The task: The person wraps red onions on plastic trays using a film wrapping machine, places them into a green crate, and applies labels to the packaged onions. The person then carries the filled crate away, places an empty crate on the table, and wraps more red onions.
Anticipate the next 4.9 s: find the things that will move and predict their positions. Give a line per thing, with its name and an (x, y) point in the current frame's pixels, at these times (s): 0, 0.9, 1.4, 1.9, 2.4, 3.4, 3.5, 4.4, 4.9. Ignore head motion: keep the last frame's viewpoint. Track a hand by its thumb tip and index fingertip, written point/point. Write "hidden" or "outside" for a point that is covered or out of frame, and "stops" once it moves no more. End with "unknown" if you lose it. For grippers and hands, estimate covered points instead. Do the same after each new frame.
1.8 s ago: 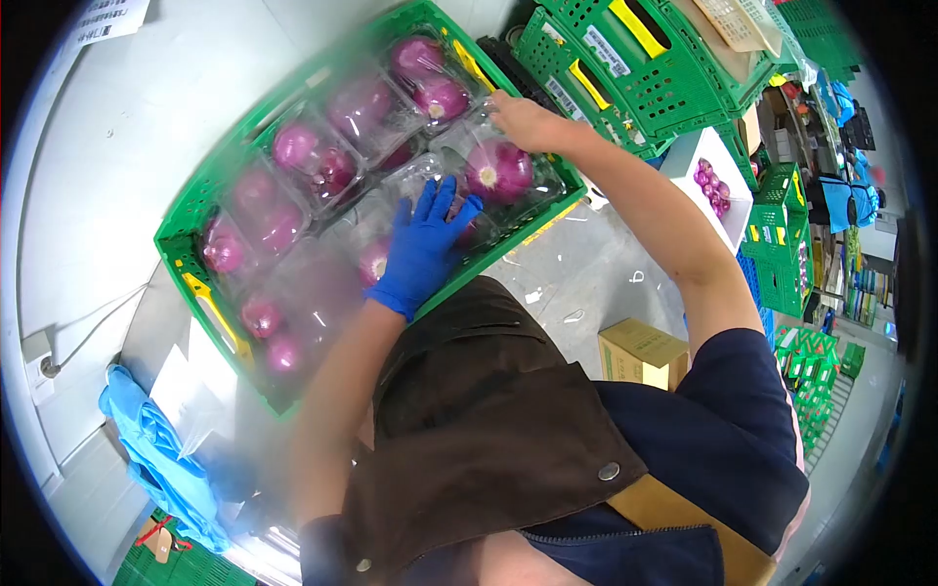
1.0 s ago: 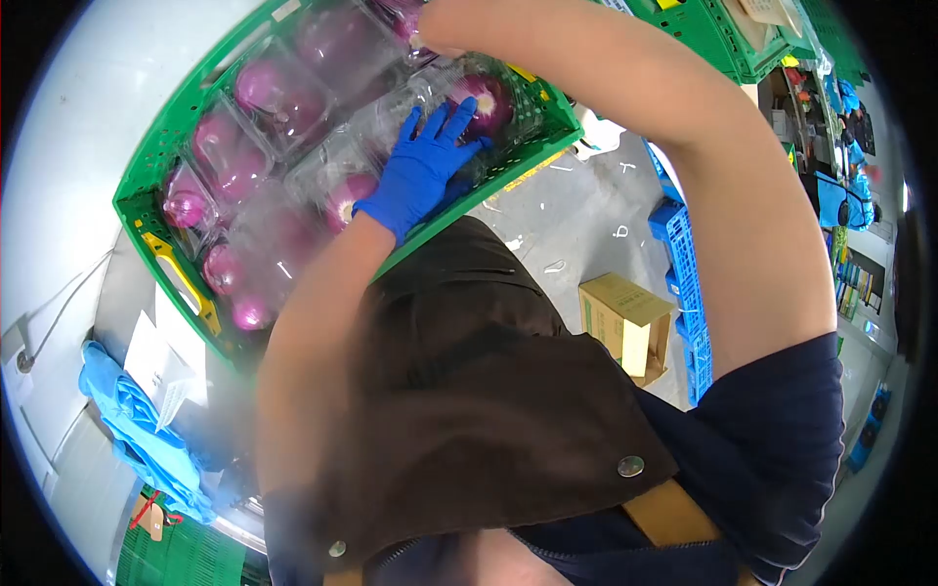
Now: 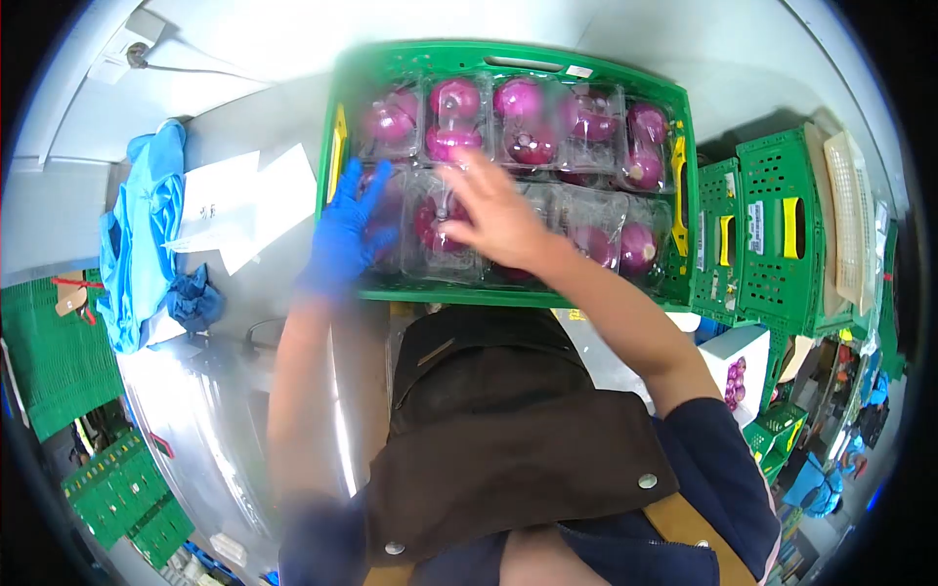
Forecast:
sheet of sticker labels: (217, 205) (217, 205) (215, 256) (295, 282) (414, 352) (529, 363) (533, 361) (507, 362) (501, 371)
left hand: (391, 230)/(386, 172) (250, 301)/(255, 281) (198, 331)/(192, 319) (207, 424)/(198, 398) (277, 398)/(258, 366) (419, 332)/(423, 325) (426, 323)/(435, 317) (405, 306)/(422, 311) (390, 329)/(401, 327)
right hand: (453, 228)/(455, 172) (239, 237)/(239, 203) (212, 321)/(213, 311) (228, 363)/(196, 283) (368, 388)/(367, 356) (462, 324)/(487, 300) (474, 318)/(494, 294) (605, 96)/(613, 88) (521, 84)/(503, 77)

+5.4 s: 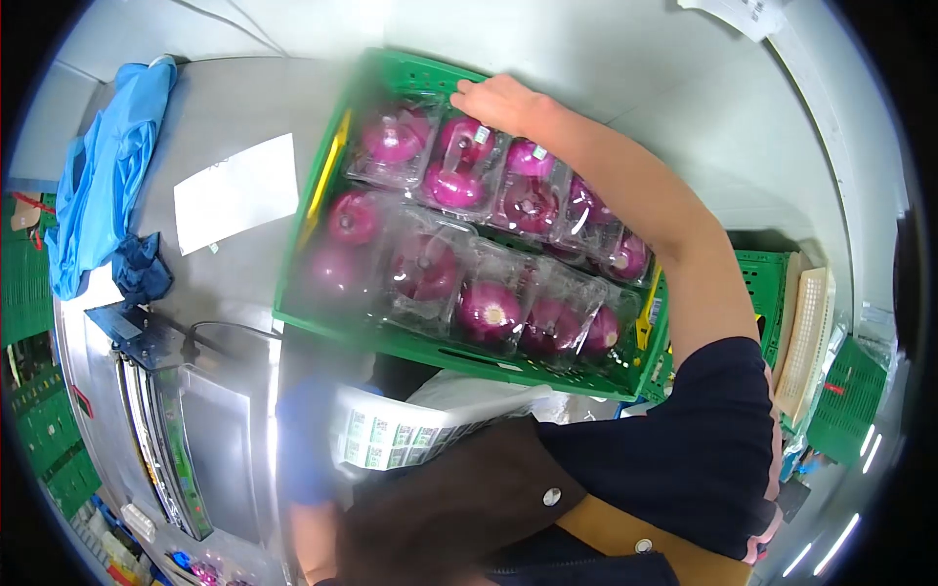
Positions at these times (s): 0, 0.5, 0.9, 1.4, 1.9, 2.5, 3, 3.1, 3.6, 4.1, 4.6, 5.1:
sheet of sticker labels: (425, 425) (393, 422) (414, 426) (406, 406) (409, 387) (442, 413) (452, 448) (452, 448) (457, 431) (462, 444) (458, 445) (437, 449)
left hand: (308, 386)/(329, 388) (288, 389)/(309, 390) (303, 395)/(311, 386) (270, 394)/(290, 379) (293, 397)/(278, 372) (396, 415)/(397, 399) (420, 430)/(417, 425) (421, 431)/(417, 425) (429, 417)/(426, 412) (425, 429)/(423, 422) (419, 433)/(416, 428) (395, 438)/(393, 432)
right hand: (478, 110)/(462, 105) (409, 106)/(386, 90) (483, 165)/(490, 118) (498, 405)/(471, 361) (507, 372)/(510, 353) (496, 395)/(507, 387) (469, 424)/(475, 405) (462, 429)/(478, 410) (547, 383)/(543, 374) (625, 300)/(640, 295) (534, 282)/(531, 254) (430, 252)/(417, 229)

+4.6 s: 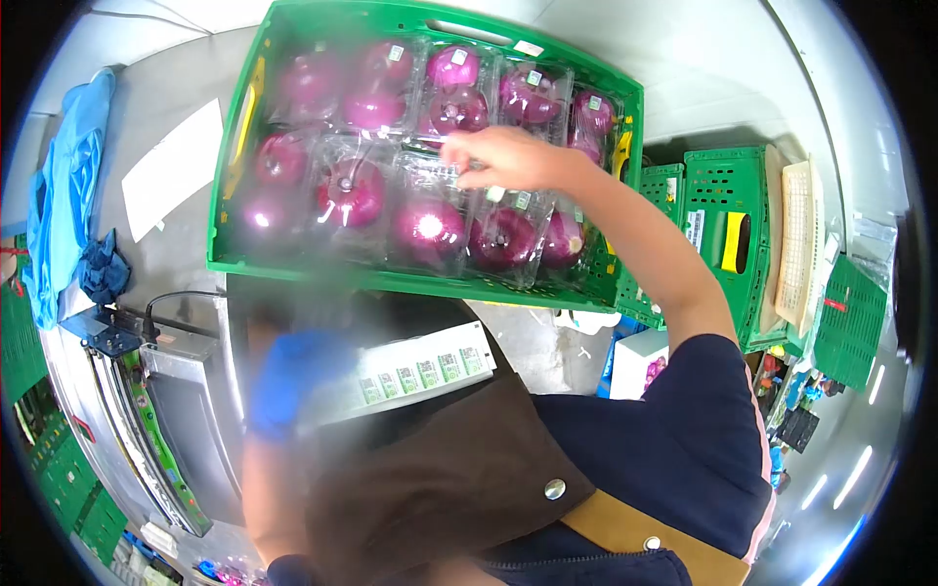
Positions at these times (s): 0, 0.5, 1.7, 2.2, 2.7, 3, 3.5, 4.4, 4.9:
green crate of wrapped onions: (428, 154) (428, 154) (428, 154) (428, 154) (428, 154) (428, 154) (428, 154) (430, 169) (488, 308)
sheet of sticker labels: (403, 375) (380, 383) (94, 290) (80, 233) (147, 188) (139, 189) (139, 189) hidden hidden
left hand: (352, 364)/(350, 358) (329, 373)/(327, 366) (72, 340)/(77, 316) (59, 302)/(64, 281) (76, 265)/(82, 241) (173, 143)/(143, 118) (451, 92)/(454, 29) (240, 127)/(247, 110) unknown
right hand: (465, 182)/(458, 154) (346, 169)/(331, 149) (282, 125)/(262, 122) (266, 183)/(260, 133) (391, 200)/(412, 138) (487, 212)/(508, 158) (592, 126)/(626, 100) (614, 187)/(612, 195) unknown

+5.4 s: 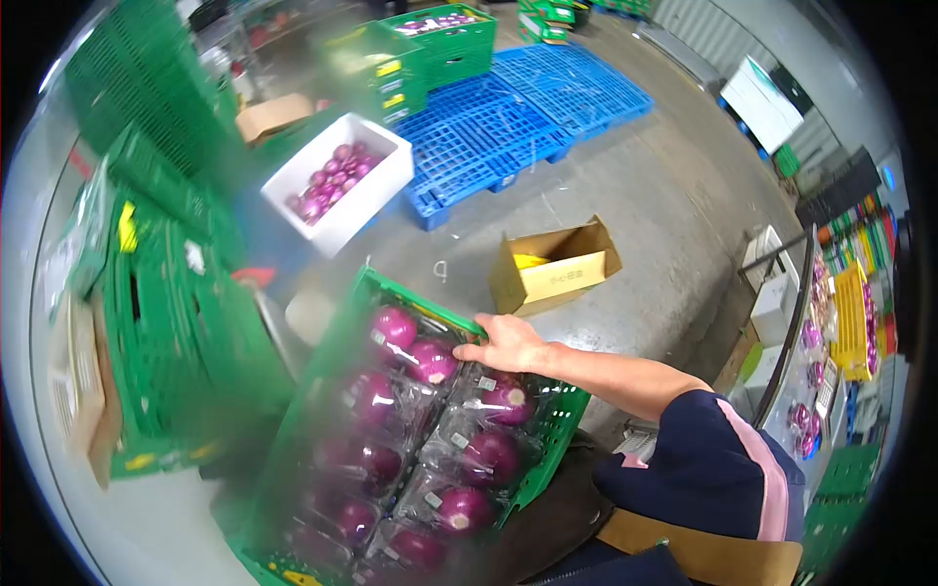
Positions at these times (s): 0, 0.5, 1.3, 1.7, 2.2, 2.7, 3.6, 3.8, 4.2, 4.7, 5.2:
green crate of wrapped onions: (403, 447) (428, 253) (456, 40) outside outside outside (436, 10) (437, 19) (429, 4) (432, 0) outside
left hand: (329, 584)/(321, 571) (255, 308)/(264, 308) (363, 23)/(360, 29) outside outside outside outside (426, 3)/(418, 15) (432, 7)/(426, 20) (431, 6)/(426, 19) (493, 41)/(496, 46)
right hand: (475, 336)/(493, 325) (550, 174)/(563, 182) (547, 25)/(554, 33) outside/(561, 4) outside outside outside outside (505, 2)/(506, 3) (508, 2)/(508, 3) outside/(456, 1)

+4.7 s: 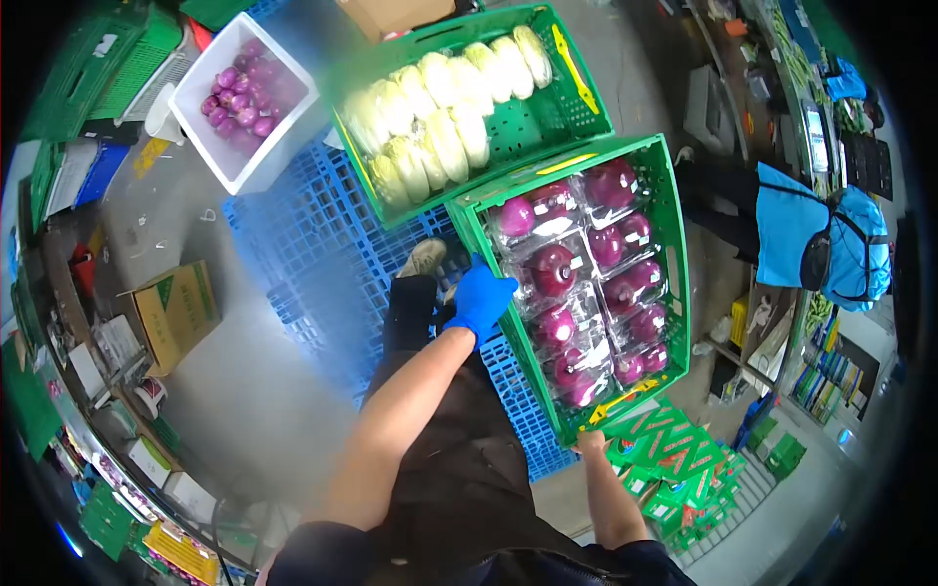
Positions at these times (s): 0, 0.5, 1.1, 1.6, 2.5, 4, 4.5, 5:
green crate of wrapped onions: (579, 286) (569, 351) hidden hidden hidden hidden hidden hidden
clear tray with two small onions: hidden hidden (104, 471) (104, 471) (104, 471) (64, 410) (56, 395) (56, 395)
clear tray with two red onions: hidden hidden (141, 502) (141, 502) (141, 502) (62, 450) hidden hidden
left hand: (514, 283)/(477, 258) (313, 383)/(319, 382) (255, 448)/(260, 441) (282, 467)/(287, 459) (138, 517)/(139, 518) (78, 435)/(79, 435) (70, 433)/(69, 434) unknown
right hand: (577, 434)/(578, 432) (421, 372)/(437, 363) (253, 395)/(251, 382) (156, 415)/(160, 407) (99, 469)/(99, 470) (69, 416)/(69, 414) unknown

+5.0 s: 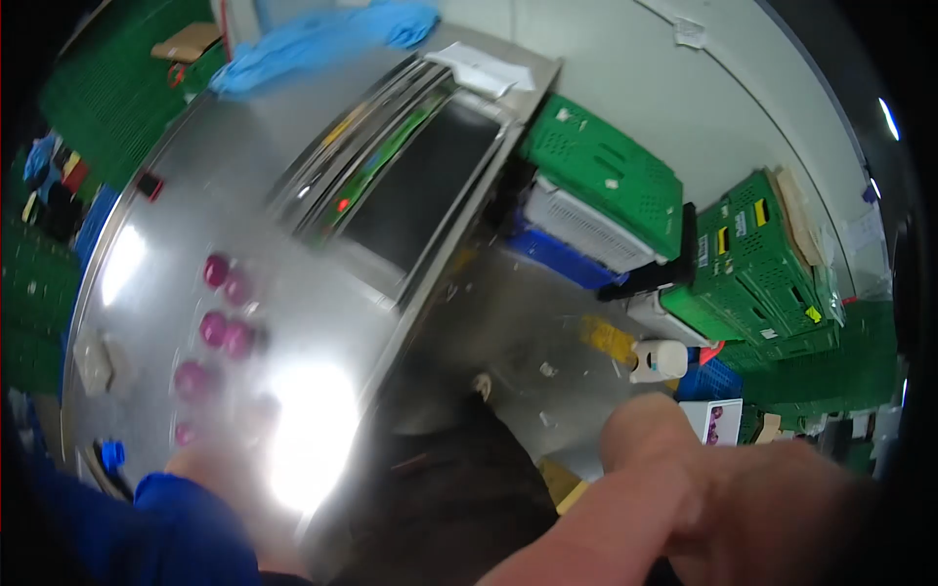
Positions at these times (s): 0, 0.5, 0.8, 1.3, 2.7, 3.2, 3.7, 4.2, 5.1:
empty green folding crate: (604, 173) (604, 173) (604, 173) (604, 173) (605, 165) (606, 163) (593, 186) (602, 165) (587, 115)
left hand: (424, 439)/(413, 322) (715, 155)/(725, 112) (697, 106)/(701, 76) (680, 60)/(679, 43) (620, 170)/(615, 152) (632, 159)/(623, 154) (592, 174)/(598, 167) (562, 109)/(555, 105) (629, 97)/(619, 83)
right hand: outside (809, 263)/(800, 248) (777, 174)/(766, 161) (734, 84)/(723, 77) (645, 109)/(644, 104) (651, 128)/(650, 119) (631, 182)/(635, 183) (683, 188)/(690, 196) (566, 126)/(561, 121)

